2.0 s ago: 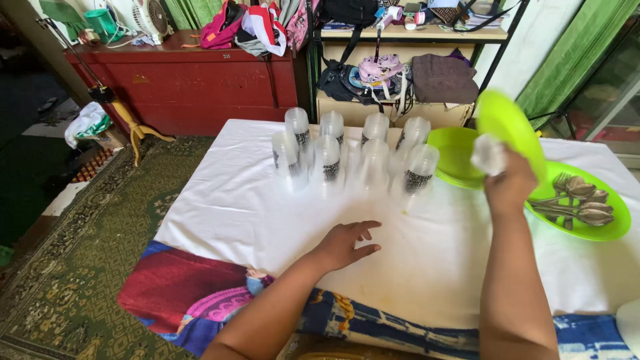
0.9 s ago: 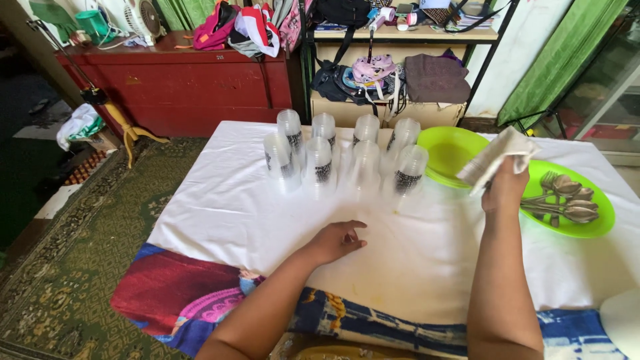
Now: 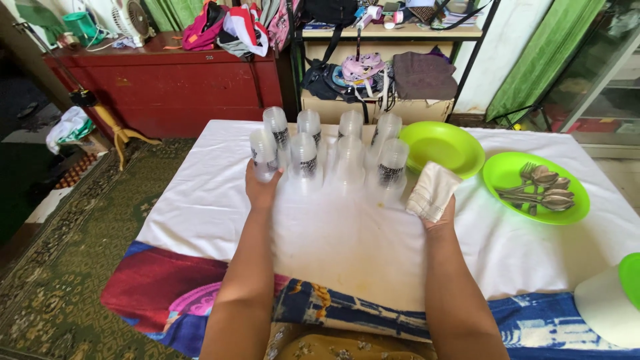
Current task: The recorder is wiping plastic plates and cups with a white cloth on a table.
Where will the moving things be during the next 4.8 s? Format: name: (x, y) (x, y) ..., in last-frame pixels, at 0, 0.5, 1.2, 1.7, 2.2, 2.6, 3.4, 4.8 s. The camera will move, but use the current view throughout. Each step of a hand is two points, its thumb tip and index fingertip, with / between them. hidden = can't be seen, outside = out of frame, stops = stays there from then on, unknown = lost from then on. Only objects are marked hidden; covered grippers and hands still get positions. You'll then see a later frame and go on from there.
white cloth: (433, 191) (438, 193) (451, 186) (453, 185) (446, 185) (383, 196) (338, 203) (365, 203)
clear printed plastic cup: (264, 155) (263, 150) (263, 140) (263, 142) (236, 135) (347, 184) (344, 186) (365, 197)
left hand: (283, 170)/(252, 159) (284, 164)/(252, 156) (290, 159)/(249, 139) (287, 159)/(250, 138) (270, 150)/(214, 158) (364, 198)/(329, 175) (324, 181)/(351, 178) (366, 239)/(368, 207)
right hand: (440, 166)/(442, 162) (440, 169)/(442, 164) (446, 168)/(447, 163) (445, 169)/(445, 163) (436, 170)/(436, 164) (396, 198)/(400, 185) (329, 227)/(330, 197) (349, 244)/(363, 175)

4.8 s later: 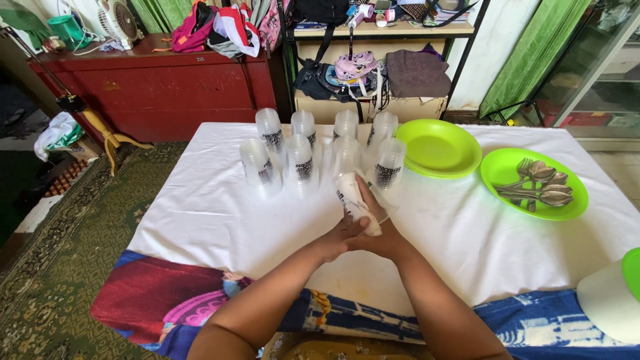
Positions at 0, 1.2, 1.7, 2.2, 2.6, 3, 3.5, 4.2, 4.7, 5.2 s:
white cloth: (358, 203) (325, 207) (332, 200) (347, 194) (343, 200) (351, 187) (340, 190) (352, 193) (350, 196) (357, 208)
clear printed plastic cup: (358, 197) (325, 202) (334, 204) (349, 193) (347, 196) (356, 191) (348, 196) (348, 194) (316, 168) (325, 190)
left hand: (361, 238)/(361, 207) (314, 178)/(314, 166) (338, 196)/(337, 178) (336, 186)/(336, 185) (340, 194)/(346, 184) (343, 190)/(346, 183) (349, 193)/(347, 184) (351, 198)/(351, 185) (325, 175)/(314, 163) (357, 207)/(335, 184)
right hand: (344, 244)/(355, 174) (339, 241)/(332, 200) (335, 223)/(329, 212) (358, 212)/(346, 195) (351, 203)/(341, 196) (356, 203)/(352, 186) (345, 208)/(340, 190) (361, 188)/(350, 186) (365, 184)/(354, 183) (370, 197)/(352, 195)

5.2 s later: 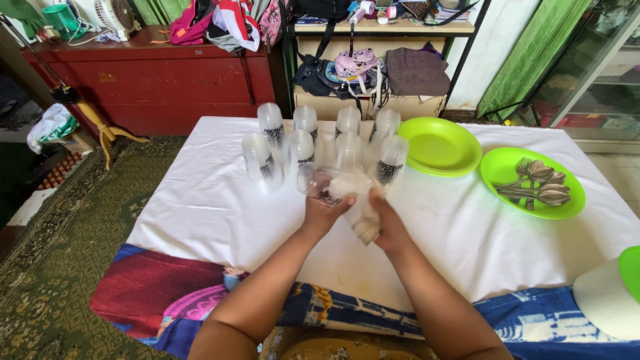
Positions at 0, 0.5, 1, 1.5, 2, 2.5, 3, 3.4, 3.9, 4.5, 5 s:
white cloth: (360, 205) (360, 207) (356, 208) (364, 209) (364, 205) (388, 210) (417, 205) (419, 205) (420, 206) (416, 207) (392, 195)
clear printed plastic cup: (328, 186) (343, 188) (344, 189) (347, 184) (349, 183) (335, 175) (346, 195) (342, 201) (344, 207) stops
clear printed plastic cup: (260, 160) (260, 160) (260, 160) (260, 160) (260, 160) (260, 160) (260, 160) (260, 160) (260, 160) (258, 147) (304, 159)
left hand: (360, 203)/(338, 181) (357, 201)/(344, 176) (349, 189)/(336, 180) (357, 197)/(339, 178) (351, 193)/(342, 179) (345, 185)/(328, 171) (349, 215)/(337, 190) (350, 223)/(336, 190) (306, 168)/(292, 160) (271, 153)/(239, 138) (314, 169)/(276, 151)
right hand: (373, 194)/(355, 192) (369, 184)/(363, 201) (358, 193)/(355, 210) (369, 188)/(365, 199) (365, 171)/(362, 192) (370, 205)/(383, 196) (415, 192)/(409, 186) (418, 192)/(411, 184) (420, 191)/(412, 184) (415, 193)/(408, 187) (413, 176)/(392, 176)

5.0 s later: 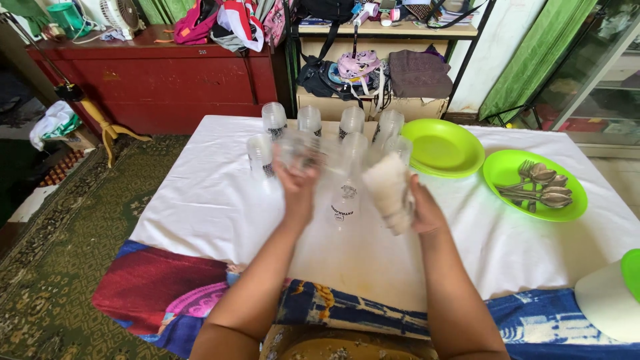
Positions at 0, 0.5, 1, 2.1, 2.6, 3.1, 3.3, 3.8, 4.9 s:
white cloth: (390, 192) (376, 209) (370, 210) (367, 206) (364, 201) (369, 201) (371, 197) (387, 191) (378, 196)
clear printed plastic cup: (303, 155) (369, 198) (360, 198) (357, 201) (356, 192) (357, 188) (357, 187) (321, 163) (349, 195)
left hand: (312, 166)/(275, 148) (365, 204)/(350, 172) (355, 203)/(350, 174) (359, 200)/(357, 185) (355, 197)/(354, 192) (365, 205)/(351, 175) (366, 211)/(346, 179) (332, 179)/(307, 156) (349, 214)/(339, 176)
right hand: (411, 173)/(390, 173) (359, 224)/(368, 226) (350, 235)/(366, 205) (340, 219)/(352, 218) (346, 212)/(354, 223) (377, 194)/(364, 195) (374, 201)/(362, 204) (383, 184)/(380, 178) (361, 214)/(376, 191)

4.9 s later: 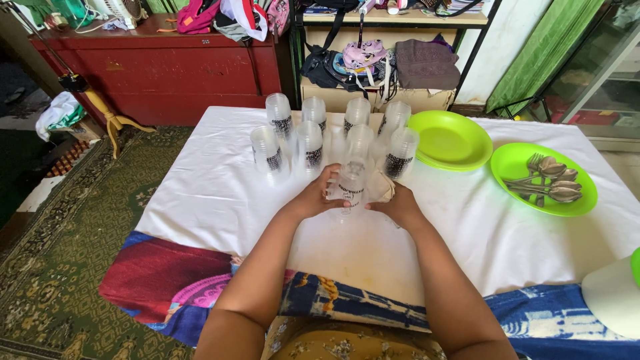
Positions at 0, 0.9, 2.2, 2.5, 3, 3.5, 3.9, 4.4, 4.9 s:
white cloth: (380, 188) (378, 192) (403, 174) (385, 192) (378, 199) (368, 202) (374, 194) stops
clear printed plastic cup: (350, 187) (351, 198) (353, 204) stops
clear printed plastic cup: (267, 152) (267, 152) (256, 137) (371, 179) (371, 193) (365, 198) (362, 189) stops
left hand: (350, 206)/(341, 167) (354, 224)/(342, 186) (265, 144)/(218, 140) (358, 187)/(343, 157) (355, 196)/(347, 177) (354, 197)/(350, 169) (356, 196)/(343, 163) (355, 196)/(342, 162) (352, 192)/(346, 165)
right hand: (363, 206)/(378, 183) (362, 210)/(374, 188) (394, 177)/(407, 166) (394, 196)/(381, 190) (346, 239)/(366, 180) (344, 238)/(357, 183) (360, 215)/(368, 206) (371, 198)/(370, 206) (369, 214)/(371, 220)

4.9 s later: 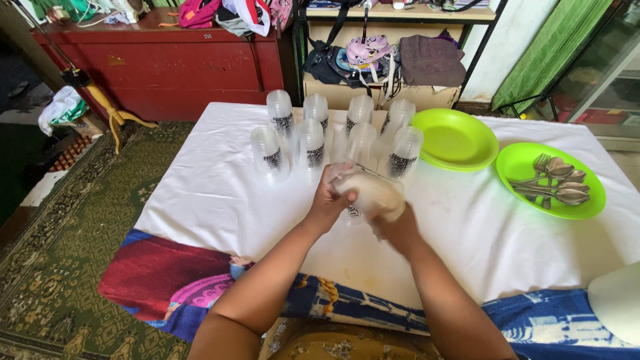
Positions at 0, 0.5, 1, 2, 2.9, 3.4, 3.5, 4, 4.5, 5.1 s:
white cloth: (375, 195) (370, 204) (411, 174) (391, 185) (392, 182) (393, 182) (393, 183) (391, 183) (393, 182) (384, 196)
clear printed plastic cup: (365, 188) (362, 195) (321, 155) (356, 196) (358, 197) (358, 197) (358, 197) (358, 197) (358, 197) hidden
clear printed plastic cup: (267, 151) (267, 151) (267, 151) (267, 151) (259, 136) (265, 138) (268, 141) (271, 153) (264, 141) (341, 193)
left hand: (354, 193)/(348, 166) (362, 203)/(358, 175) (336, 170)/(311, 143) (357, 219)/(352, 181) (274, 141)/(234, 127) (277, 144)/(249, 129) (279, 147)/(253, 131) (291, 172)/(260, 153) (286, 158)/(250, 144) (378, 226)/(361, 171)
right hand: (370, 216)/(373, 221) (345, 236)/(365, 189) (397, 175)/(414, 175) (378, 192)/(388, 187) (378, 190)/(388, 187) (379, 191)/(390, 188) (379, 190)/(389, 187) (379, 191)/(389, 187) (380, 188)/(392, 187) (420, 186)/(379, 185)

